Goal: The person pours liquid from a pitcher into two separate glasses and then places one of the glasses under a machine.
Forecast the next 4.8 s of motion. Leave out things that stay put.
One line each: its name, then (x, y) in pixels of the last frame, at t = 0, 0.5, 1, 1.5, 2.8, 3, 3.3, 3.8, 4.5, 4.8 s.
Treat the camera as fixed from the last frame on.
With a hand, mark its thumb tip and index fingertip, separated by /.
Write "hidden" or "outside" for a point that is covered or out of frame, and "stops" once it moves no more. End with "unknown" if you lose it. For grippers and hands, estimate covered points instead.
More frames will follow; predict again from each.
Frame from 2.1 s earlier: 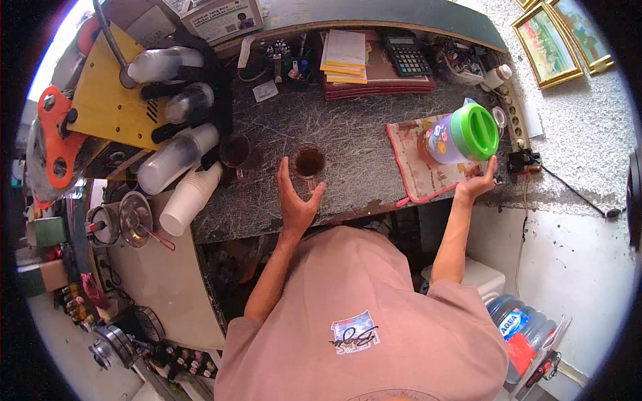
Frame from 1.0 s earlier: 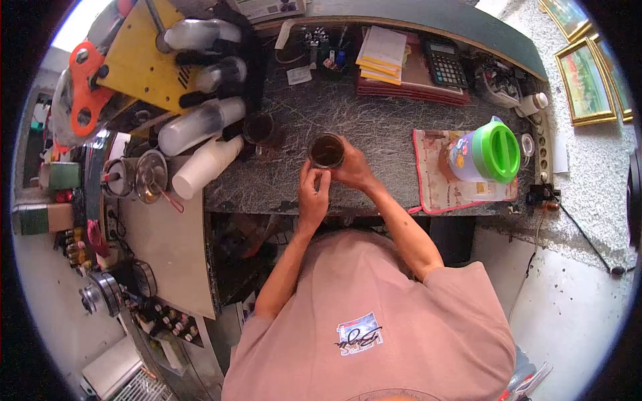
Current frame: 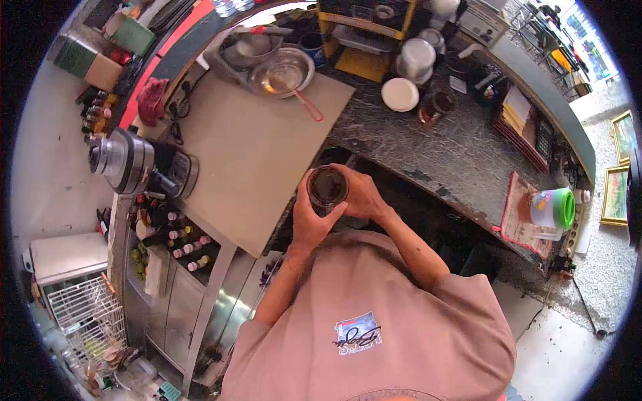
clear glass mug: (327, 187) (233, 211) (206, 220) (191, 209) (194, 200) stops
left hand: (344, 203)/(314, 171) (250, 214)/(223, 203) (219, 217)/(198, 215) (202, 211)/(184, 201) (205, 211)/(194, 201) (207, 210)/(196, 202) (222, 222)/(198, 217) (235, 230)/(223, 228) (312, 171)/(310, 168) (375, 160)/(373, 154)
right hand: (331, 201)/(330, 165) (246, 220)/(232, 196) (223, 226)/(206, 208) (206, 221)/(192, 197) (201, 213)/(193, 190) (204, 211)/(195, 189) (221, 211)/(210, 182) (255, 206)/(242, 189) (351, 160)/(349, 159) (427, 166)/(422, 167)

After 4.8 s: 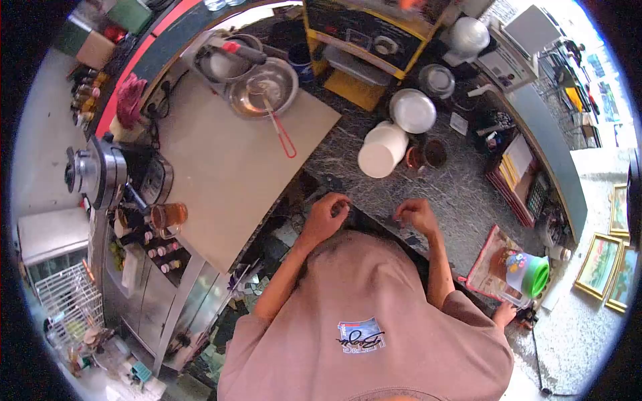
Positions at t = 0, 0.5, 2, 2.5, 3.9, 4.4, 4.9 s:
clear glass mug: (427, 155) (429, 157) (250, 219) (209, 233) (204, 240) (202, 235) (199, 232)
left hand: (346, 206)/(345, 199) (420, 195)/(411, 156) (252, 243)/(235, 218) (216, 251)/(200, 235) (209, 254)/(196, 241) (204, 250)/(194, 237) (203, 246)/(194, 235)
right hand: (402, 215)/(396, 214) (416, 169)/(430, 144) (243, 238)/(240, 206) (208, 248)/(198, 221) (205, 253)/(194, 229) (202, 249)/(195, 227) (201, 247)/(193, 223)

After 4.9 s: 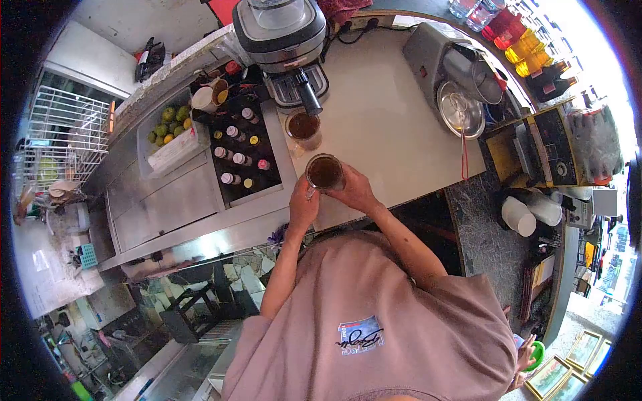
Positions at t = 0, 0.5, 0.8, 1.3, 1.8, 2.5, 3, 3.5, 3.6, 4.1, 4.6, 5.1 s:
clear glass mug: hidden hidden hidden hidden hidden hidden hidden (475, 368) (475, 368) (475, 368) (480, 370) (503, 373)
left hand: (315, 189)/(312, 171) (316, 189)/(313, 170) (302, 192)/(289, 165) (301, 151)/(290, 135) (300, 151)/(291, 133) (321, 207)/(306, 185) (347, 218)/(343, 215) (445, 239)/(446, 235) (462, 250)/(462, 246) (493, 286)/(496, 285) (496, 284)/(500, 283) (508, 306)/(514, 299)
right hand: (322, 190)/(331, 161) (322, 192)/(330, 158) (322, 190)/(330, 158) (322, 191)/(331, 159) (322, 192)/(331, 159) (324, 191)/(331, 159) (378, 196)/(385, 175) (472, 254)/(474, 247) (485, 273)/(487, 269) (486, 377)/(485, 378) (495, 365)/(493, 375) (513, 383)/(514, 379)

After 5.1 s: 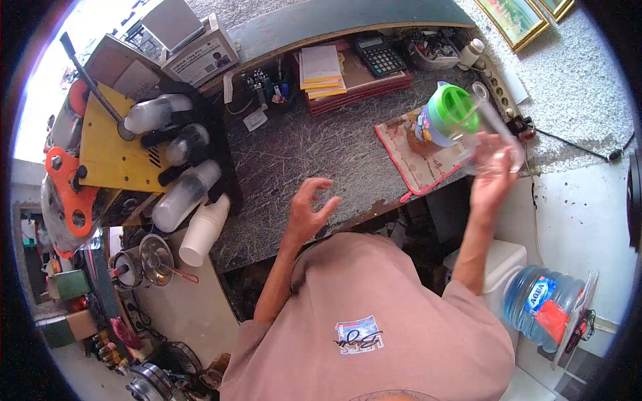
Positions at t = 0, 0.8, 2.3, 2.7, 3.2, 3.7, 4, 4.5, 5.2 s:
plastic pitcher with green lid: (444, 118) (445, 118) (346, 174) (343, 172) (341, 170) (340, 168) (342, 166) stops
clear glass mug: (487, 135) (290, 185) (288, 182) (288, 182) (290, 181) (293, 181) stops
left hand: (334, 198)/(326, 182) (305, 191)/(275, 170) (330, 236)/(295, 199) (314, 215)/(298, 200) (308, 207)/(308, 200) stops
right hand: (505, 149)/(498, 136) (477, 128)/(480, 128) (338, 177)/(357, 180) (328, 174)/(354, 174) (321, 175)/(352, 170) (318, 175)/(354, 170) (321, 175)/(355, 167) (319, 173)/(359, 165) (319, 172)/(360, 163)

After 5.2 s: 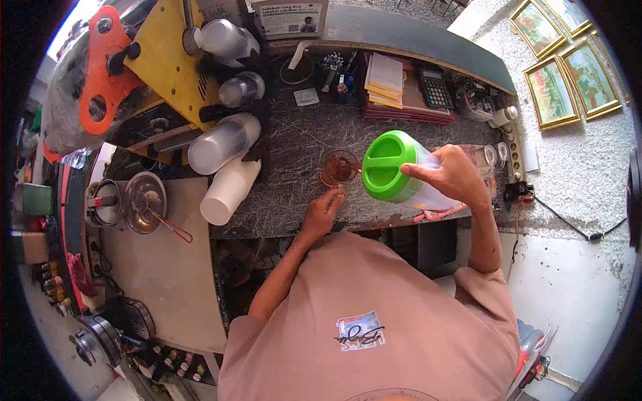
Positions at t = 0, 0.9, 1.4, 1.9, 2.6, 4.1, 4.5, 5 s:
plastic pitcher with green lid: (406, 172) (399, 174) (429, 173) (466, 162) stops
clear glass mug: (340, 168) (338, 167) (339, 168) (340, 168) (338, 168) (286, 163) stops
clear glass mug: (485, 157) (485, 157) (485, 157) (485, 157) (485, 157) (485, 157) (485, 157) (503, 149)
left hand: (341, 198)/(341, 193) (342, 199)/(340, 192) (350, 200)/(347, 194) (346, 192)/(348, 191) (342, 192)/(323, 177) (298, 198)/(284, 189) (335, 206)/(331, 206) (353, 210)/(350, 209)
right hand: (404, 171)/(427, 176) (404, 174)/(421, 180) (472, 174)/(460, 186) (493, 181)/(482, 182) (352, 184)/(364, 156) (430, 176)/(432, 171) (490, 155)/(504, 154) (496, 144)/(510, 139)

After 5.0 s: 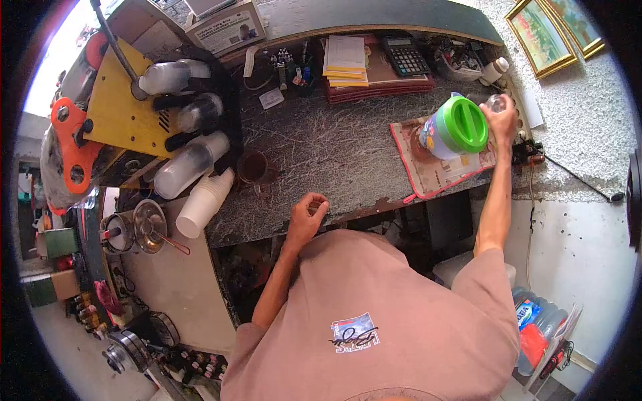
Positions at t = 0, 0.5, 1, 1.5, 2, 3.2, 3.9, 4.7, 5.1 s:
plastic pitcher with green lid: (452, 129) (452, 129) (452, 129) (449, 130) (381, 156) (349, 175) (352, 174) (353, 168) (353, 168)
clear glass mug: (493, 106) (364, 172) (303, 177) stops
left hand: (325, 203)/(324, 202) (361, 199)/(328, 140) (317, 182)/(290, 154) (326, 176)/(294, 150) (308, 204)/(298, 193) (310, 199)/(312, 195) stops
right hand: (483, 102)/(499, 94) (395, 165)/(384, 139) (422, 158)/(437, 153) (474, 143)/(465, 147) (406, 150)/(416, 159) (334, 178)/(369, 171) (332, 177)/(373, 169) (331, 171)/(377, 160) (329, 172)/(378, 160)

